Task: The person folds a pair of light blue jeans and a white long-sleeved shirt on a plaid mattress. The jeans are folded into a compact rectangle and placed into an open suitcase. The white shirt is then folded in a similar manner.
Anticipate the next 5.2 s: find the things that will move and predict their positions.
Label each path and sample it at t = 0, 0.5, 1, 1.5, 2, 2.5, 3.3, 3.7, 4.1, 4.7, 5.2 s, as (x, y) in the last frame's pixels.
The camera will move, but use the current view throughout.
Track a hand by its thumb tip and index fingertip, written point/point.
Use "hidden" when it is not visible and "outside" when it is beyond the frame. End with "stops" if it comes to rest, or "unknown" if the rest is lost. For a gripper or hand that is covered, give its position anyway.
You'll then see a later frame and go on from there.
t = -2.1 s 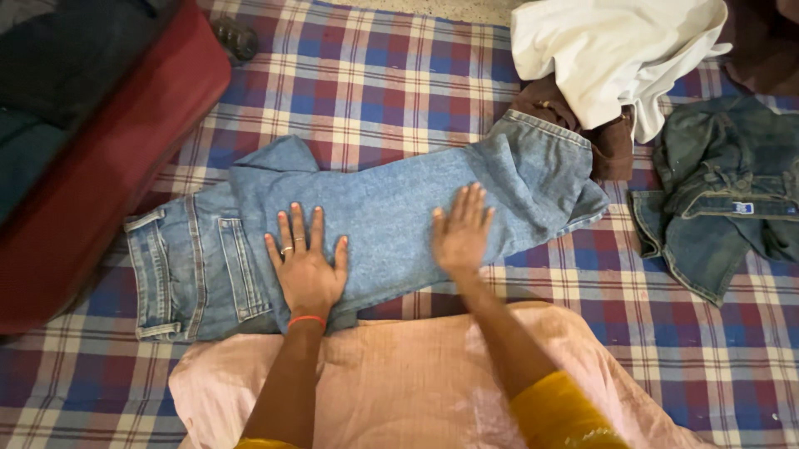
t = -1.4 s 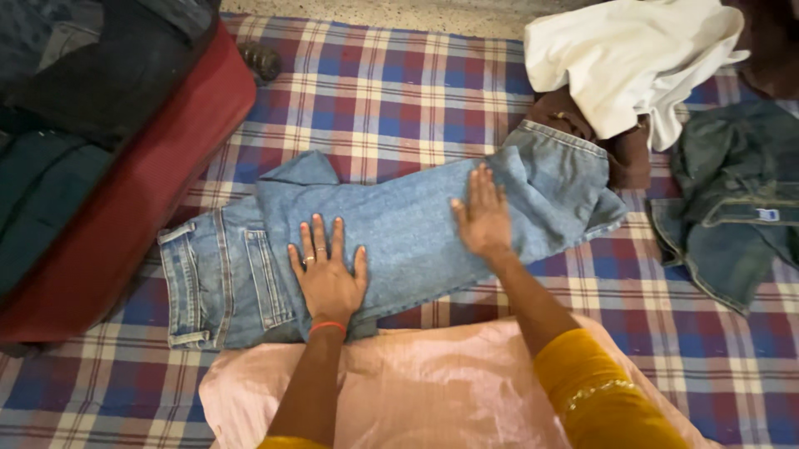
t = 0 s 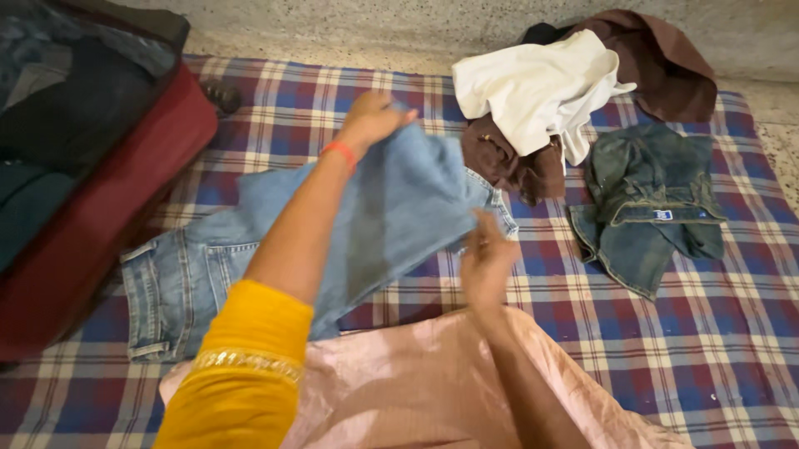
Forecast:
light blue jeans: (343, 237) (344, 238) (290, 263) (284, 257) (285, 256) (285, 256) (295, 252) (287, 251) (287, 254) (295, 253) (294, 250)
left hand: (411, 115)/(392, 115) (410, 100)/(405, 94) (274, 224)/(276, 220) (322, 258)/(309, 235) (334, 262)/(312, 233) (289, 248)/(283, 225) (292, 248)/(290, 225) stops
right hand: (475, 232)/(469, 212) (484, 231)/(481, 209) (301, 364)/(288, 325) (425, 225)/(421, 209) (407, 211)/(421, 196) (390, 303)/(386, 299) (423, 176)/(433, 157) (319, 312)/(330, 281) (349, 310)/(335, 289) (426, 200)/(434, 185) (432, 190)/(448, 183)

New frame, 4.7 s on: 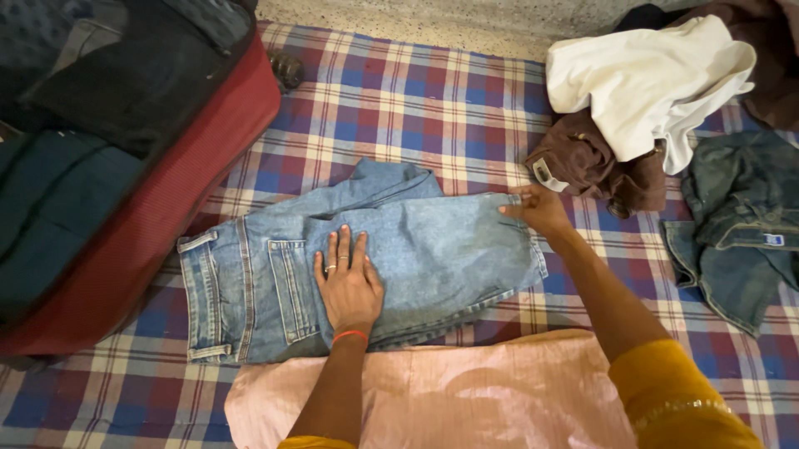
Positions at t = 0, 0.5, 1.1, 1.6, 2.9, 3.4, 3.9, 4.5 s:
light blue jeans: (362, 264) (363, 262) (362, 257) (361, 259) (361, 259) (361, 259) (364, 261) (384, 270)
left hand: (365, 257)/(362, 232) (365, 257)/(362, 231) (368, 256)/(360, 230) (366, 255)/(361, 231) (365, 242)/(345, 209) (367, 239)/(347, 208) (369, 245)/(348, 211) (433, 276)/(425, 242)
right hand: (503, 212)/(511, 194) (514, 202)/(531, 194) (530, 242)/(547, 216) (439, 247)/(448, 207) (385, 254)/(405, 216) (506, 217)/(530, 190) (485, 232)/(514, 224) (579, 215)/(589, 211)

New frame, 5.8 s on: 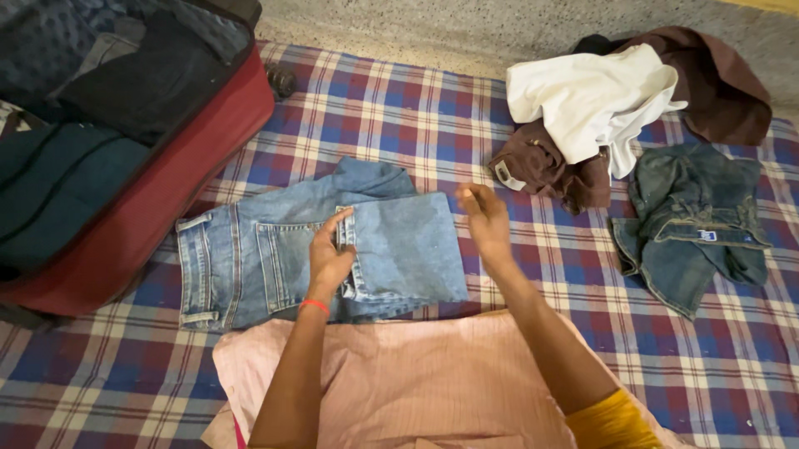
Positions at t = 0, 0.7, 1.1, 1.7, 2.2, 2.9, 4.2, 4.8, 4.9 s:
light blue jeans: (325, 249) (322, 250) (367, 242) (402, 244) (355, 243) (355, 249) (429, 247) (435, 236) (435, 236)
left hand: (351, 247)/(351, 212) (354, 260)/(345, 236) (431, 263)/(414, 238) (475, 273)/(475, 258) (348, 244)/(348, 240) (223, 282)/(192, 296) (479, 281)/(467, 261) (444, 262)/(427, 219) (438, 254)/(424, 210)
right hand: (464, 192)/(461, 186) (434, 239)/(459, 232) (524, 205)/(535, 198) (610, 188)/(622, 185) (396, 247)/(402, 232) (372, 260)/(385, 229) (489, 229)/(482, 228) (466, 222)/(489, 193) (454, 220)/(474, 190)

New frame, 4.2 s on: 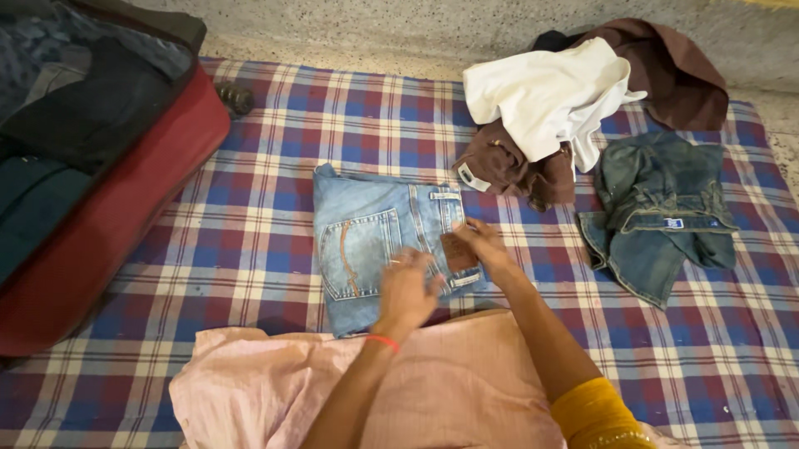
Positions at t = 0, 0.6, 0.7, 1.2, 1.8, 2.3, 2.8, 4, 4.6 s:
light blue jeans: (390, 247) (395, 235) (395, 235) (390, 233) (355, 259) (267, 174) (35, 68) (84, 116) (72, 97)
left hand: (442, 277)/(430, 258) (408, 261)/(388, 219) (403, 253)/(386, 210) (361, 218)/(330, 198) (320, 276)/(279, 259) (229, 216)/(187, 176) outside (116, 136)/(60, 124) (119, 149)/(77, 130)
right hand: (454, 224)/(449, 223) (431, 219)/(452, 188) (418, 218)/(436, 186) (424, 210)/(461, 195) (390, 218)/(425, 194) (324, 129)/(341, 103) outside (108, 115)/(105, 90) (110, 145)/(112, 114)

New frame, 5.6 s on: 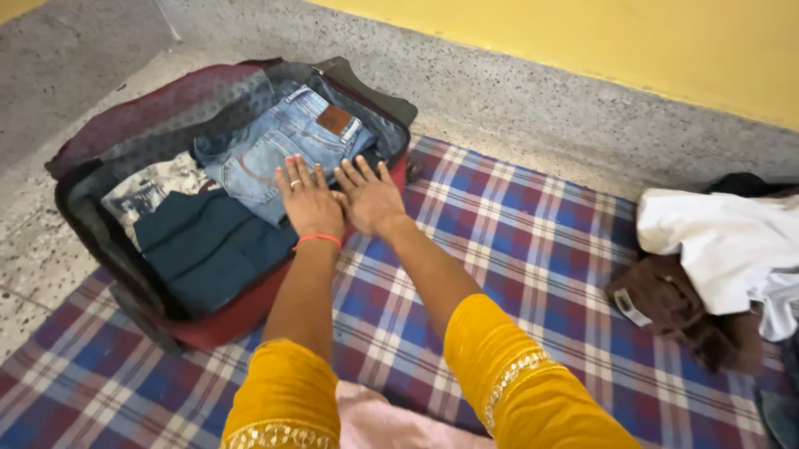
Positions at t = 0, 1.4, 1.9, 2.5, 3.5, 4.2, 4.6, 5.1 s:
white long-sleeved shirt: (730, 247) (730, 247) (730, 247) (753, 264) (553, 319) (601, 216) (485, 322) (484, 333)
left hand: (333, 191)/(315, 163) (641, 292)/(610, 248) (722, 326)/(713, 281) (730, 326)/(748, 258) (561, 367)/(578, 341) (545, 315)/(560, 269) outside/(534, 393) (520, 424)/(526, 413)
right hand: (333, 195)/(335, 169) (660, 298)/(665, 265) (733, 330)/(760, 294) (759, 292)/(763, 274) (685, 352)/(733, 307) outside (625, 434)/(638, 384) (606, 430)/(575, 392)

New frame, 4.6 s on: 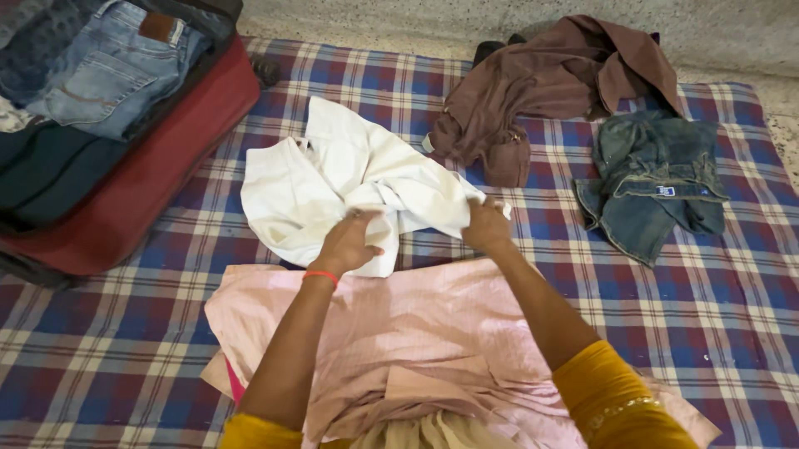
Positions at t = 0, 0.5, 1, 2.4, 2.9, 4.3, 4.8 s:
white long-sleeved shirt: (350, 185) (353, 193) (346, 213) (356, 192) (362, 187) (389, 203) (430, 157)
brown garment: (556, 81) (556, 81) (546, 79) (533, 61) stops
left hand: (382, 255)/(383, 214) (387, 248)/(391, 239) (462, 193)/(464, 152) (351, 253)/(331, 226) (326, 232)/(322, 220) (323, 251)/(337, 226) (325, 171)/(332, 154)
right hand: (463, 233)/(468, 197) (451, 236)/(429, 218) (470, 173)/(506, 151) (374, 254)/(392, 194) (392, 234)/(400, 192) (434, 255)/(449, 199) (509, 150)/(505, 135)

